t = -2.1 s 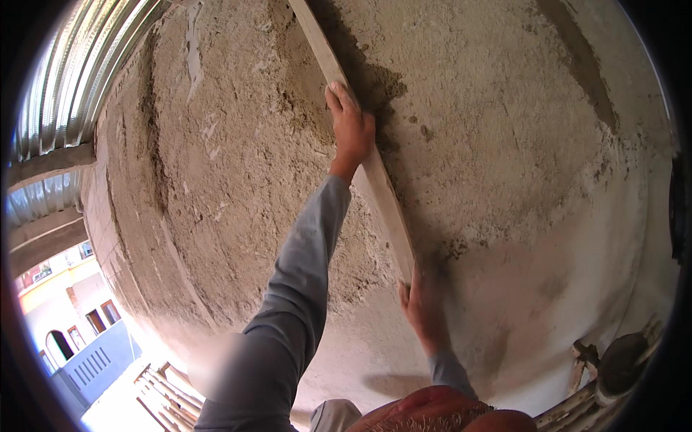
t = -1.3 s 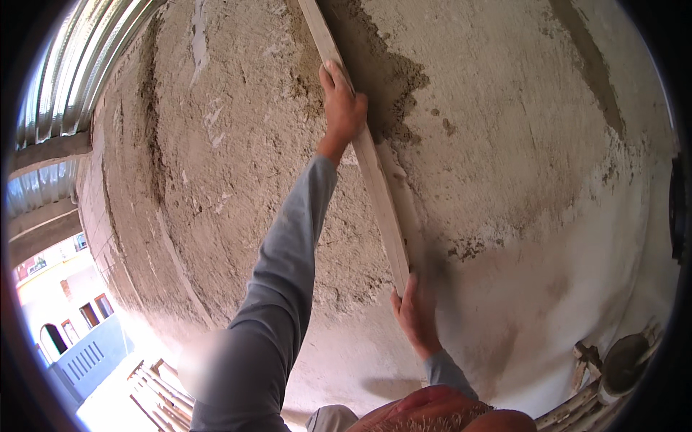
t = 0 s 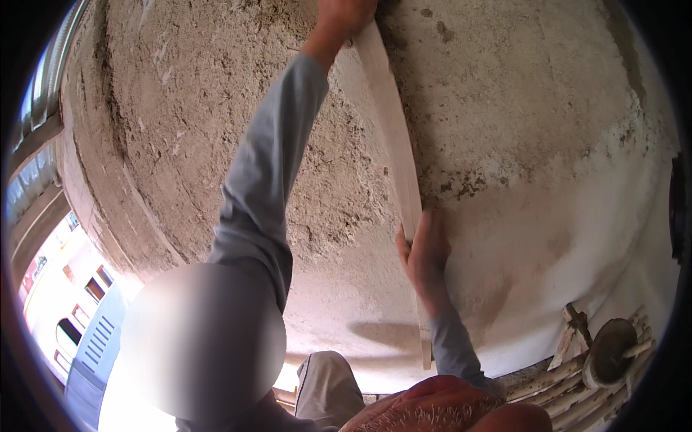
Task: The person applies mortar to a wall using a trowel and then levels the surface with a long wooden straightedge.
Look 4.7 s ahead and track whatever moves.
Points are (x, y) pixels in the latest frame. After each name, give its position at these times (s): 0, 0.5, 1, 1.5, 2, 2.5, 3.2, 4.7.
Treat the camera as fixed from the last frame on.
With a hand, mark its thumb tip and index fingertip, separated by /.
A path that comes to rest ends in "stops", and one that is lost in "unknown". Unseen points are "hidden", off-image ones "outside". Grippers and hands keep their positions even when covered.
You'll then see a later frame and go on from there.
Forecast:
long wooden straightedge: (391, 119) (347, 185) (385, 137) (371, 152) (378, 152) (370, 104) (372, 115) (354, 91)
left hand: outside (359, 159)/(329, 118) (359, 25)/outside (359, 59)/(315, 15) (370, 78)/(330, 31) (359, 21)/outside (365, 38)/outside (340, 21)/outside
right hand: (402, 232)/(427, 209) (385, 319)/(404, 297) (405, 264)/(427, 243) (402, 277)/(422, 260) (408, 283)/(428, 265) (409, 256)/(432, 231) (406, 264)/(427, 241) (391, 253)/(412, 228)

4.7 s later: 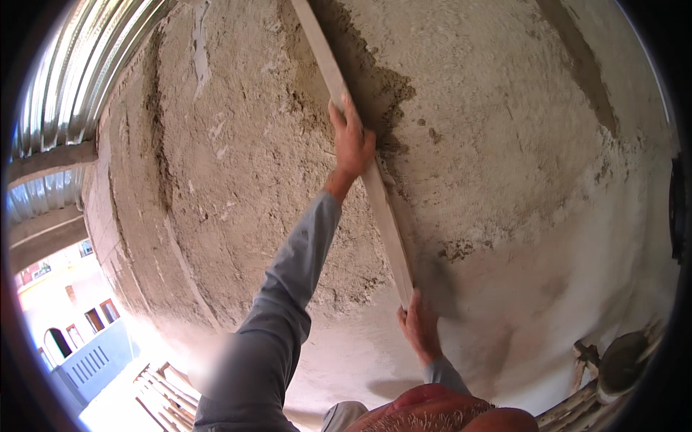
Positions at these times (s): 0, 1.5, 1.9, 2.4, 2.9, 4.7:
long wooden straightedge: (374, 186) (389, 244) (396, 210) (388, 241) (340, 255) (301, 375)
left hand: (364, 131)/(343, 94) (386, 194)/(360, 160) (370, 116)/(345, 83) (377, 182)/(349, 150) (319, 163)/(288, 154) (288, 386)/(294, 383)
right hand: (403, 310)/(419, 289) (408, 346)/(422, 336) (414, 305)/(432, 284) (414, 341)/(430, 327) (394, 383)/(406, 373) (393, 364)/(398, 369)

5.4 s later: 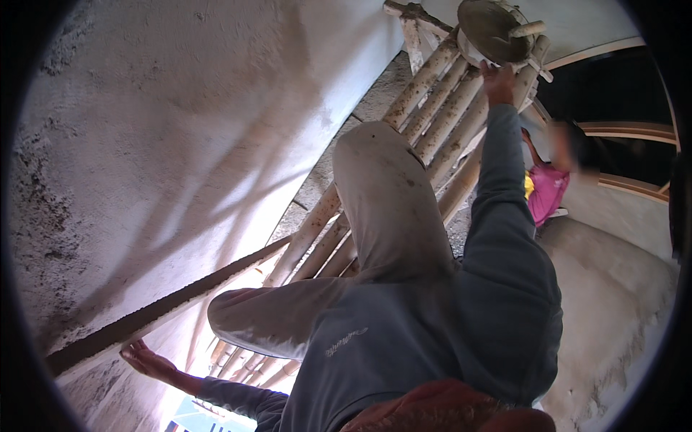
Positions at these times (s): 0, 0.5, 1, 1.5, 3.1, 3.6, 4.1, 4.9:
long wooden straightedge: (178, 303) (170, 308) (146, 314) stops
round mortar bucket: (493, 32) (483, 48) (433, 136) (434, 123) (439, 146) stops
wooden-handled trowel: (516, 32) (516, 32) (516, 32) (516, 32) (434, 140) (465, 145) (447, 143) hidden
left hand: (125, 352)/(119, 338) (123, 342)/(119, 337) (104, 361)/(97, 347) unknown
right hand: (485, 57)/(491, 53) (487, 72)/(482, 64) (415, 166)/(427, 150) (428, 133)/(427, 119) (440, 151)/(450, 143) (473, 151)/(472, 146) (440, 163)/(436, 167) unknown

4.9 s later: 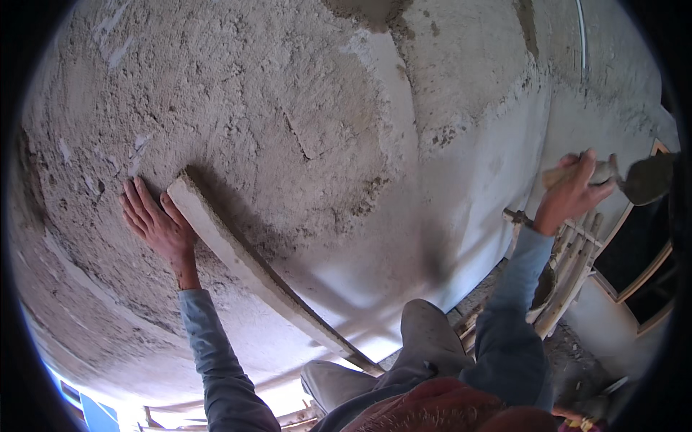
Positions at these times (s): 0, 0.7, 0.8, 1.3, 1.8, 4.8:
wooden-handled trowel: (622, 176) (482, 230) (506, 255) (531, 299) (527, 286) (532, 250)
right hand: (590, 148)/(604, 150) (464, 265)/(469, 253) (500, 284)/(503, 277) (514, 305)/(517, 309) (526, 292)/(519, 296) (534, 264)/(529, 265)

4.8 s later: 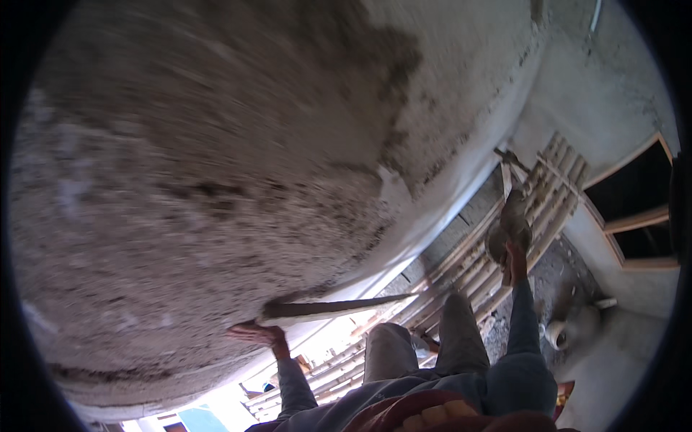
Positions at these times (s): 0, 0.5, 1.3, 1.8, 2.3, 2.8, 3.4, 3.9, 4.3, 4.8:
wooden-handled trowel: (512, 225) (450, 220) (407, 150) (520, 241) (577, 129) hidden hidden hidden hidden hidden
left hand: (257, 314)/(232, 322) (268, 311)/(242, 317) (276, 366)/(276, 350) (96, 321)/(78, 307) (67, 282)/(49, 277) (66, 281)/(51, 274) (68, 277)/(50, 271) stops
right hand: (510, 245)/(508, 241) (466, 250)/(446, 248) (402, 257)/(485, 183) (502, 268)/(516, 262) (577, 180)/(574, 168) unknown

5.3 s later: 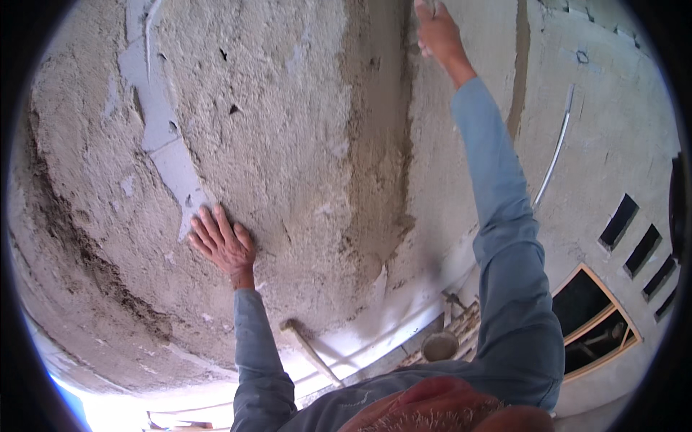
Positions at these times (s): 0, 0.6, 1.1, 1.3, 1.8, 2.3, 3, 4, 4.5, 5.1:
long wooden straightedge: (317, 360) (317, 360) (317, 360) (317, 360) (317, 360) (317, 360) (317, 360) (289, 359) (345, 326) (350, 280)
wooden-handled trowel: (426, 5) (463, 140) (441, 356) (447, 352) (450, 349) (452, 339) (452, 339) (452, 339) (452, 339) hidden
left hand: (236, 225)/(216, 206) (237, 223)/(213, 204) (229, 228)/(194, 206) (237, 224)/(199, 204) (222, 234)/(190, 209) (218, 233)/(198, 214) outside/(368, 431) (325, 377)/(323, 377) (362, 343)/(351, 346) (370, 300)/(359, 306)
right hand: (416, 1)/(430, 3) (454, 172)/(458, 163) (435, 364)/(438, 365) (445, 356)/(446, 358) (451, 345)/(453, 349) (437, 372)/(440, 378) (411, 385)/(415, 381) (374, 350)/(370, 344) (362, 366)/(362, 349) (363, 338)/(370, 327)

